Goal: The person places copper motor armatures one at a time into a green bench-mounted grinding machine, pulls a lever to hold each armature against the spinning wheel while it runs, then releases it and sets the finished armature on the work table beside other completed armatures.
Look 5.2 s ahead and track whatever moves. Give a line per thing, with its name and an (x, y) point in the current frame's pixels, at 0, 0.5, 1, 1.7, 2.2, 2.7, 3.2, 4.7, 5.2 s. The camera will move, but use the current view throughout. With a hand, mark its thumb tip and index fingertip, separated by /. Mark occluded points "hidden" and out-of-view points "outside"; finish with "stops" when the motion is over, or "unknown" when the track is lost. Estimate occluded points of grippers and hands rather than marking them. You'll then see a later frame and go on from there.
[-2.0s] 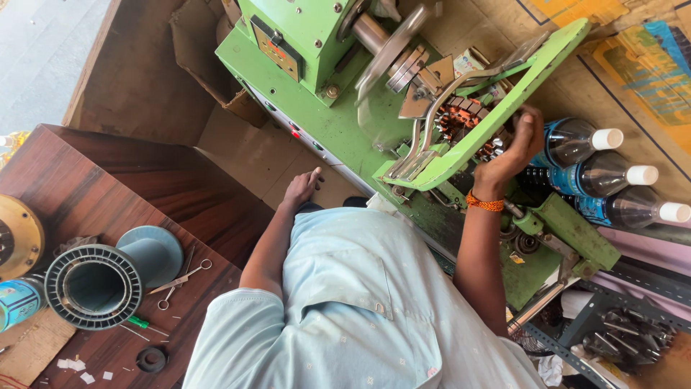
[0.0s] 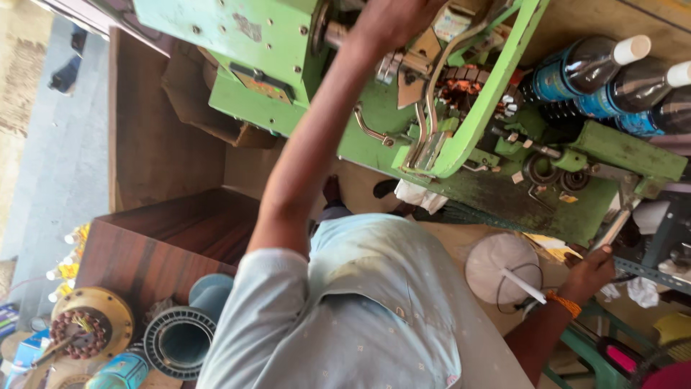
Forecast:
copper-wound motor armature: (475, 91) (475, 91) (475, 91) (488, 85) (492, 84) (493, 80) (490, 81) (481, 79) (481, 80)
curved metal winding arm on spindle: hidden (352, 86) (353, 87) (369, 92) (372, 94) (368, 95) (364, 96) (364, 69) (364, 69)
right hand: (617, 241)/(597, 238) (642, 254)/(616, 261) unknown

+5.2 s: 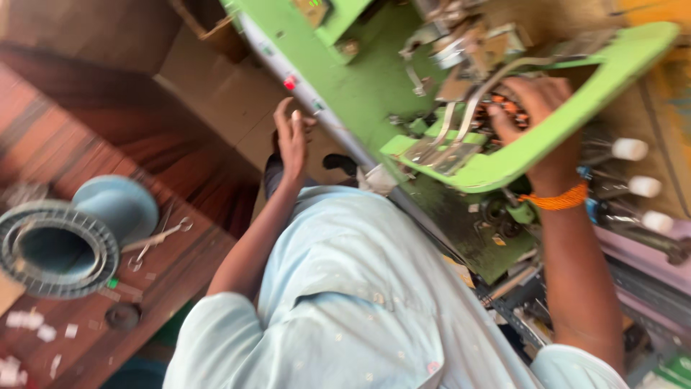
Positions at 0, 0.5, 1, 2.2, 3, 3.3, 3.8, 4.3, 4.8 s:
left hand: (298, 113)/(289, 96) (307, 106)/(293, 88) (271, 122)/(262, 110) (285, 127)/(266, 109) (301, 131)/(285, 105) (317, 136)/(310, 116) (350, 179)/(357, 172) (351, 176)/(350, 170) (349, 185)/(360, 174)
right hand: (497, 112)/(510, 89) (501, 108)/(512, 86) (499, 102)/(511, 81) (530, 109)/(531, 78) (552, 120)/(540, 108) (548, 111)/(530, 105) (548, 101)/(528, 93) stops

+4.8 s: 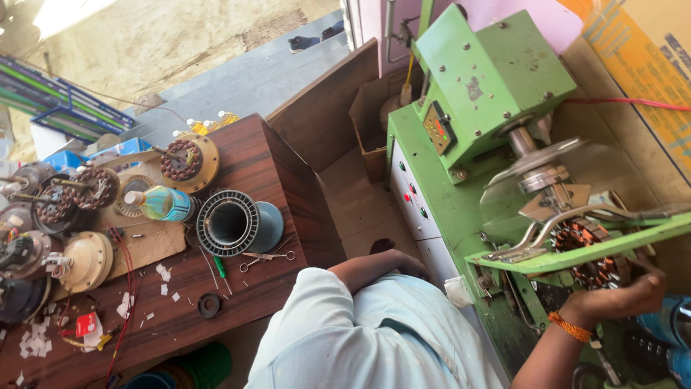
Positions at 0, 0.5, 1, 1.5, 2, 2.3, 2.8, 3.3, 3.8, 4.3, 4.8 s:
left hand: (427, 298)/(441, 295) (447, 306)/(452, 311) (447, 307)/(453, 309) (412, 281)/(415, 270) (412, 268)/(414, 266) (409, 270)/(411, 267) stops
right hand: (655, 281)/(630, 264) (658, 281)/(634, 267) (660, 282)/(638, 263) (656, 284)/(635, 264) (642, 288)/(610, 276) (635, 284)/(601, 272) (636, 280)/(610, 271) (636, 278)/(611, 268) (638, 278)/(607, 261) (636, 277)/(606, 261) (639, 278)/(613, 261)

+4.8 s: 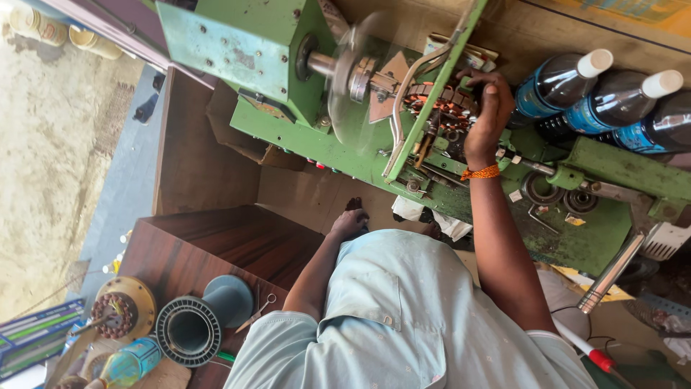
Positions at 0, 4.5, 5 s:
copper-wound motor armature: (441, 106) (441, 106) (455, 103)
curved metal winding arm on spindle: (343, 76) (347, 112) (355, 118)
left hand: (373, 218)/(372, 212) (393, 194)/(403, 151) (394, 190)/(403, 148)
right hand: (493, 84)/(471, 86) outside (441, 112)/(456, 84)

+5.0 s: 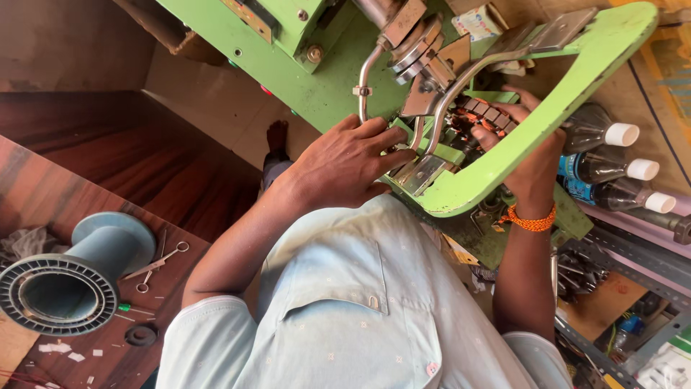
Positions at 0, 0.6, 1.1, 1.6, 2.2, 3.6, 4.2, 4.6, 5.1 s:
copper-wound motor armature: (484, 123) (491, 124) (488, 117) (478, 112) (460, 118) (467, 110) (471, 104) (465, 103) (465, 105)
steel lever handle: (554, 276) (554, 276) (554, 276) (554, 276) (508, 273) (515, 283) stops
curved metal winding arm on spindle: (363, 86) (367, 89) (367, 90) (356, 82) (342, 93) (393, 35) (382, 37) stops
left hand: (386, 193)/(414, 154) (397, 195)/(421, 147) (295, 101)/(335, 92) (354, 71)/(382, 57) (350, 73)/(390, 77) outside (190, 72)/(183, 64) (187, 58)/(185, 44) (228, 138)/(221, 129)
right hand: (467, 127)/(491, 100) (493, 132)/(514, 104) (485, 122)/(498, 103) (500, 145)/(522, 120) (513, 290)/(492, 285) (449, 107)/(469, 87) (460, 101)/(469, 95) (457, 95)/(468, 90) (463, 93)/(470, 89)

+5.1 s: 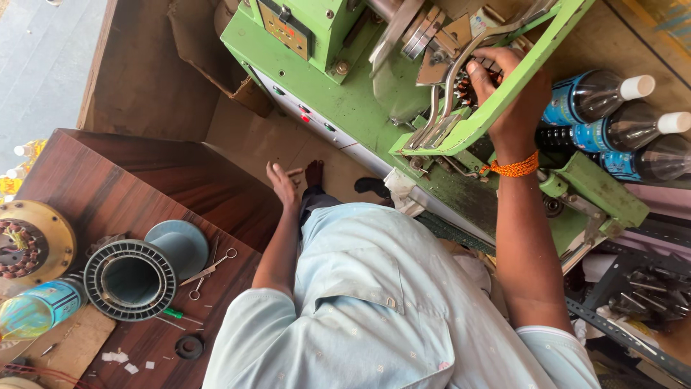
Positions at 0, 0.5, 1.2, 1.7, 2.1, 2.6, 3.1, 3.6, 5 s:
copper-wound motor armature: (480, 82) (479, 84) (496, 87) stops
left hand: (274, 159)/(268, 155) (341, 171)/(337, 163) (354, 178)/(353, 174) (358, 202)/(367, 191) (363, 192)/(364, 183) (360, 189)/(362, 181) (360, 190)/(361, 183) (362, 203)/(370, 194) (370, 208)/(377, 208)
right hand: (475, 65)/(480, 61) (481, 68)/(485, 50) (539, 65)/(528, 43) (536, 65)/(520, 55) (536, 69)/(503, 59) (577, 82)/(536, 50) (565, 71)/(517, 54) (533, 66)/(511, 65) (540, 67)/(530, 67)

